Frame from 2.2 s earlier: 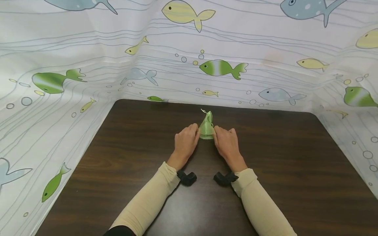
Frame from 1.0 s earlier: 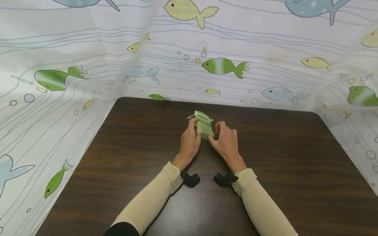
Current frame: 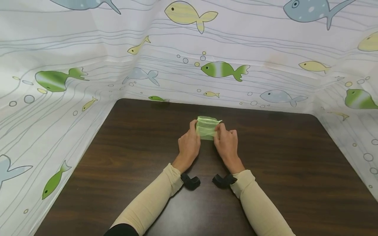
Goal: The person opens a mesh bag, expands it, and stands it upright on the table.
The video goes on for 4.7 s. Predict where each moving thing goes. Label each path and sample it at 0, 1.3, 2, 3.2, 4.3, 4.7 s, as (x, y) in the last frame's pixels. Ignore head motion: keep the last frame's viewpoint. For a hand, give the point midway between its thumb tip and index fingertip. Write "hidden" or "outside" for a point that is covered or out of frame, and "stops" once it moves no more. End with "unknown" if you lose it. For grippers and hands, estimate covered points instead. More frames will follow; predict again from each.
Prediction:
small green mesh drawstring bag: (207, 128) (205, 132) (208, 125) (207, 127) (210, 133) (212, 135)
left hand: (195, 126) (193, 126) (203, 137) (192, 132) (198, 133) (199, 126)
right hand: (215, 130) (216, 138) (215, 136) (215, 136) (215, 127) (213, 129)

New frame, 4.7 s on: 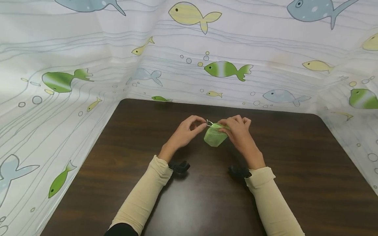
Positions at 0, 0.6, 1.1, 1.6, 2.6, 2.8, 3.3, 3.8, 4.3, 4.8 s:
small green mesh drawstring bag: (215, 135) (215, 141) (216, 152) (213, 135) (211, 137) (210, 135) (204, 135) (198, 133) (198, 133) (215, 121)
left hand: (202, 126) (208, 128) (205, 141) (206, 127) (207, 130) (203, 130) (200, 129) (190, 125) (192, 122) (199, 126)
right hand: (216, 129) (217, 134) (217, 138) (215, 128) (213, 131) (212, 132) (205, 139) (201, 145) (202, 144) (221, 123)

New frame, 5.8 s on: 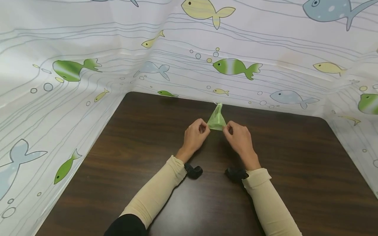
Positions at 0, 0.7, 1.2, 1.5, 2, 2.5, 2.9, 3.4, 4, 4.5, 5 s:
small green mesh drawstring bag: (217, 119) (214, 120) (223, 123) (222, 129) (211, 136) (207, 131) (214, 125) (221, 120) (216, 115) (220, 118) hidden
left hand: (206, 129) (201, 127) (211, 131) (208, 132) (213, 127) (205, 118) (203, 113) (209, 124) (205, 120) (208, 123) unknown
right hand: (224, 130) (222, 133) (232, 117) (231, 125) (218, 135) (212, 139) (219, 127) (230, 122) (233, 119) (224, 124) unknown

